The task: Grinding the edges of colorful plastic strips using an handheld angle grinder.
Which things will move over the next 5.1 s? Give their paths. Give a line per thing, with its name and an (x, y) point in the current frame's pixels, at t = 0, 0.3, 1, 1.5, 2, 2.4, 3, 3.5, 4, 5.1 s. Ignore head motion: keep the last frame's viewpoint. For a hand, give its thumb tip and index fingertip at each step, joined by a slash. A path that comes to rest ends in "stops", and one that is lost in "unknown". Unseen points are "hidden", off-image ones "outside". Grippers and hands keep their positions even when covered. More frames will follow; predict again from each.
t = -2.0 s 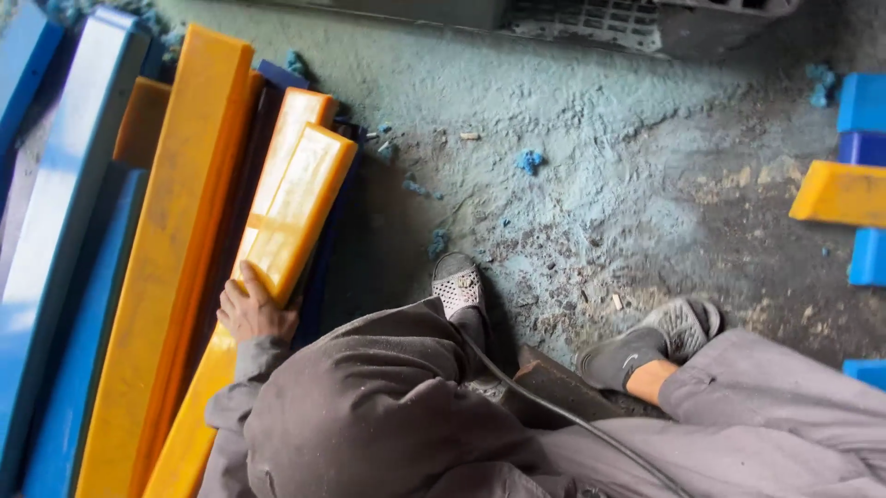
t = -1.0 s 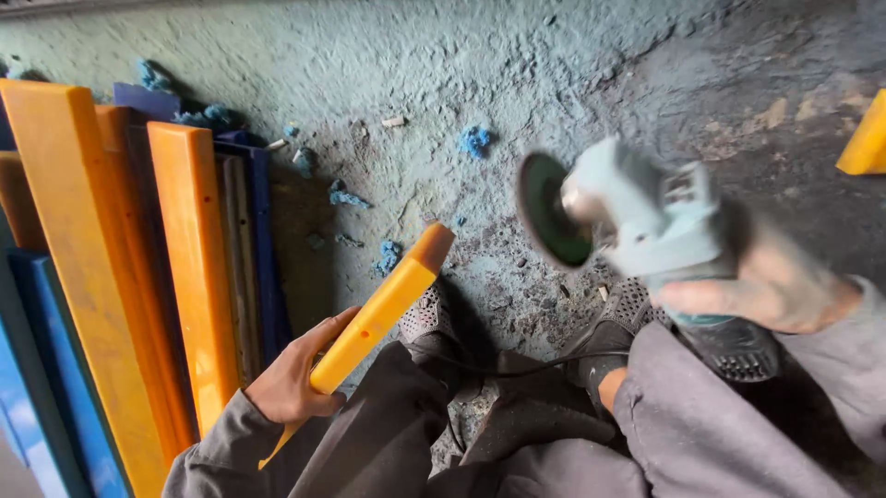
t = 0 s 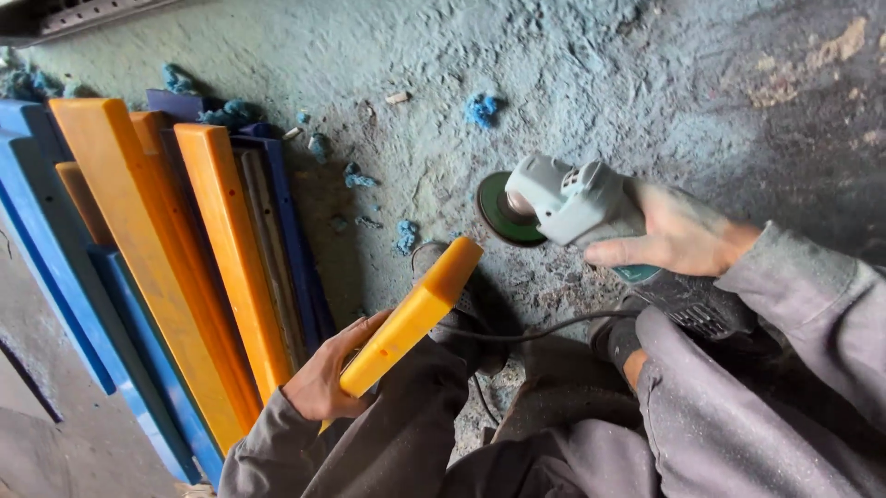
long yellow plastic strip: (395, 336) (384, 345) (389, 339) (408, 335) (406, 337) (412, 330) (415, 327) (447, 238) (404, 241) (396, 214)
corded angle grinder: (609, 228) (601, 279) (645, 275) (655, 253) (640, 259) (673, 237) (666, 255) (728, 240) (713, 230) (511, 228)
left hand: (367, 398)/(390, 311) (368, 395)/(392, 310) (361, 397)/(380, 318) (369, 399)/(396, 322) (379, 395)/(392, 320) (379, 391)/(394, 318) (379, 391)/(395, 316) (428, 288)/(421, 233) (349, 340)/(332, 323) (405, 227)/(387, 212)
right hand: (595, 266)/(578, 215) (606, 327)/(573, 266) (654, 325)/(605, 259) (649, 288)/(621, 235) (644, 304)/(606, 247) (666, 283)/(638, 222) (651, 295)/(633, 233) (718, 261)/(692, 225) (705, 249)/(685, 222) (503, 256)/(535, 185)

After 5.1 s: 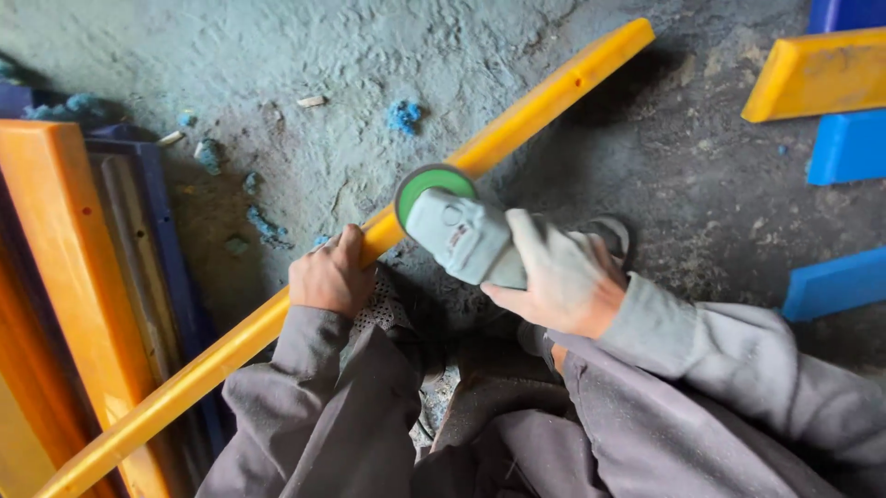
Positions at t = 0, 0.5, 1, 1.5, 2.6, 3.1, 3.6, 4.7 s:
long yellow plastic strip: (363, 246) (353, 252) (350, 252) (354, 247) (381, 223) (381, 229) (381, 225) (507, 139)
corded angle grinder: (498, 256) (690, 111) (533, 229) (564, 218) (593, 168) (781, 65) (798, 46) outside
left hand: (372, 259)/(354, 244) (367, 258)/(351, 244) (367, 252)/(350, 241) (372, 256)/(352, 237) (375, 246)/(357, 232) (376, 247)/(358, 234) (376, 244)/(356, 233) (463, 156)/(471, 114)
right hand: (492, 285)/(520, 213) (635, 149)/(716, 95) (518, 256)/(554, 192) (535, 249)/(588, 186) (580, 202)/(625, 132) (728, 96)/(835, 22) (744, 71)/(854, 1) (852, 218)/outside

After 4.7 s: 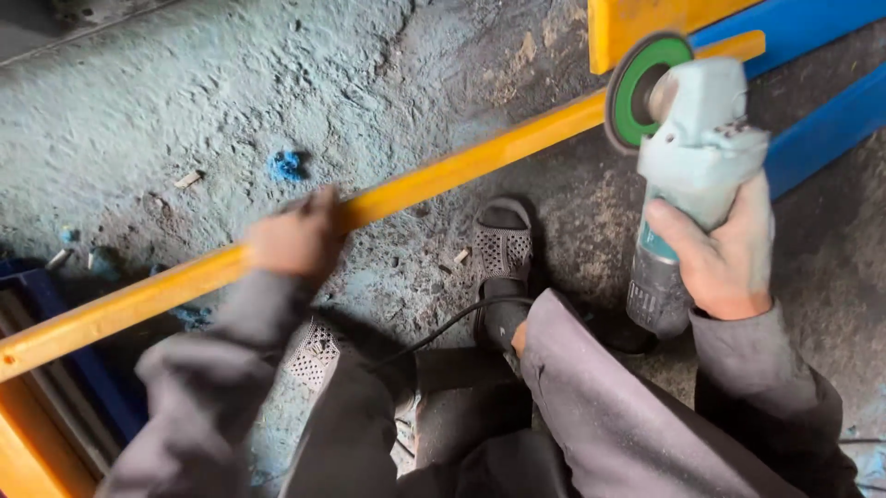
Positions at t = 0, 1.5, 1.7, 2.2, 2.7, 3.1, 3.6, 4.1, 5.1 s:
long yellow plastic strip: (374, 203) (246, 288) (249, 285) (236, 293) (253, 284) (252, 284) (224, 283) (233, 280) (32, 415)
corded angle grinder: (688, 187) (593, 228) (458, 278) (402, 301) (614, 202) (392, 309) (637, 161) (598, 205) (58, 464)
left hand: (335, 230)/(330, 190) (160, 353)/(113, 350) (157, 356)/(111, 353) (166, 354)/(122, 354) (160, 362)/(109, 360) (159, 360)/(112, 359) (165, 350)/(115, 351) (79, 415)/(23, 425) (71, 408)/outside
right hand: (658, 211)/(707, 156) (557, 252)/(598, 180) (441, 321)/(467, 245) (402, 347)/(400, 259) (576, 232)/(619, 158) (387, 347)/(391, 265) (599, 184)/(629, 113) (561, 240)/(567, 166) (93, 488)/(17, 438)

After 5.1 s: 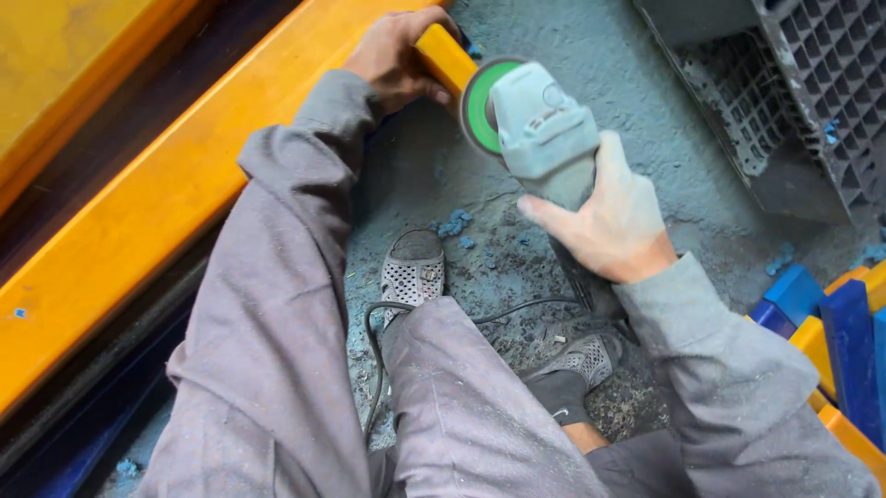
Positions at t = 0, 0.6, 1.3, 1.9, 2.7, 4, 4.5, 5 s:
long yellow plastic strip: (454, 69) (503, 157) (507, 162) (570, 179) (602, 219) (584, 224) (620, 254) (644, 288)
corded angle grinder: (561, 180) (564, 171) (565, 166) (681, 325) (682, 344) (631, 328) (577, 204) (612, 463)
left hand: (444, 95)/(455, 38) (437, 100)/(458, 56) (433, 106)/(449, 58) (428, 77)/(442, 39) (427, 96)/(443, 52) (432, 80)/(453, 40) (476, 69)/(499, 36) (502, 84)/(518, 37)
right hand: (526, 202)/(589, 153) (527, 200)/(581, 144) (529, 192)/(581, 136) (647, 332)/(694, 296) (647, 349)/(704, 313) (599, 332)/(655, 307) (549, 228)/(611, 186) unknown

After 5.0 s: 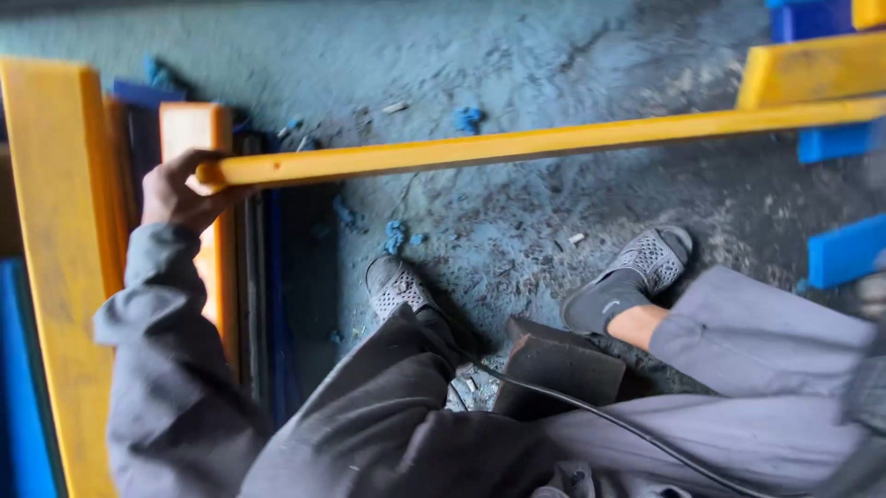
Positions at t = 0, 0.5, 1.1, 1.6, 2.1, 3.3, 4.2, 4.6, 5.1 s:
long yellow plastic strip: (540, 142) (549, 135) (641, 117) outside (298, 221) (465, 200) (515, 226) (519, 229) (529, 219)
corded angle grinder: (655, 313) outside outside outside outside (719, 272) (704, 263) (716, 268) (714, 277)
left hand: (249, 188)/(221, 157) (531, 167)/(518, 115) (634, 148)/(602, 115) outside (296, 226)/(257, 216) (506, 212)/(494, 185) (521, 244)/(517, 216) (523, 248)/(515, 222) (529, 243)/(519, 214)

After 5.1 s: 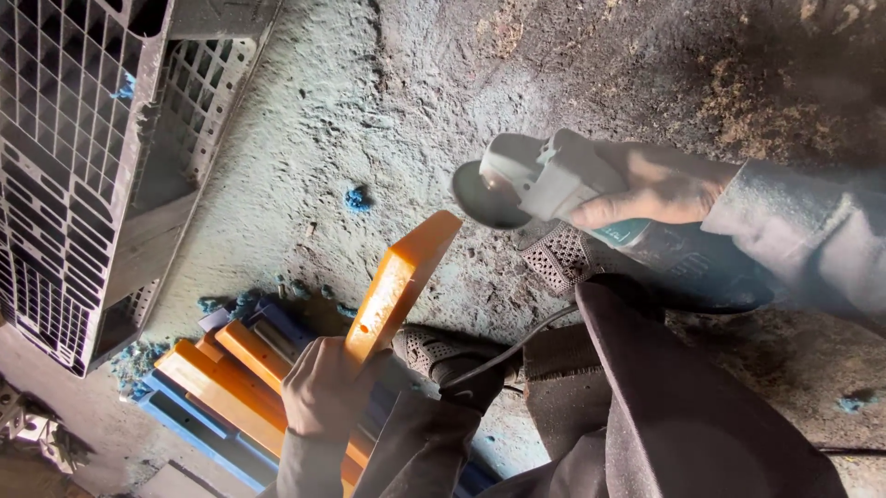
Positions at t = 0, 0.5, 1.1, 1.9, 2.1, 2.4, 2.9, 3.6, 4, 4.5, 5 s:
long yellow plastic strip: (368, 332) (369, 316) (328, 345) (344, 352) (344, 350) (349, 346) (343, 347) (344, 334) (342, 338) (343, 330) (346, 328)
corded angle grinder: (609, 208) (562, 202) (584, 184) (425, 302) (474, 225) (552, 126) (436, 264) (560, 71) (511, 105) (535, 91) (598, 123)
left hand: (389, 353)/(349, 356) (391, 320)/(359, 320) (399, 263)/(375, 239) (360, 348)/(335, 348) (358, 351)/(333, 350) (361, 348)/(336, 347) (355, 348)/(331, 349) (353, 344)/(330, 346) (351, 339)/(330, 344) (347, 342)/(325, 346) (349, 346)/(327, 350)
right hand: (584, 228)/(556, 195) (571, 252)/(522, 194) (574, 224)/(565, 168) (438, 335)/(425, 266) (477, 268)/(482, 198) (535, 171)/(563, 93) (439, 293)/(446, 225) (534, 116)/(575, 31) (502, 152)/(530, 66) (509, 91)/(521, 49) (580, 113)/(579, 121)

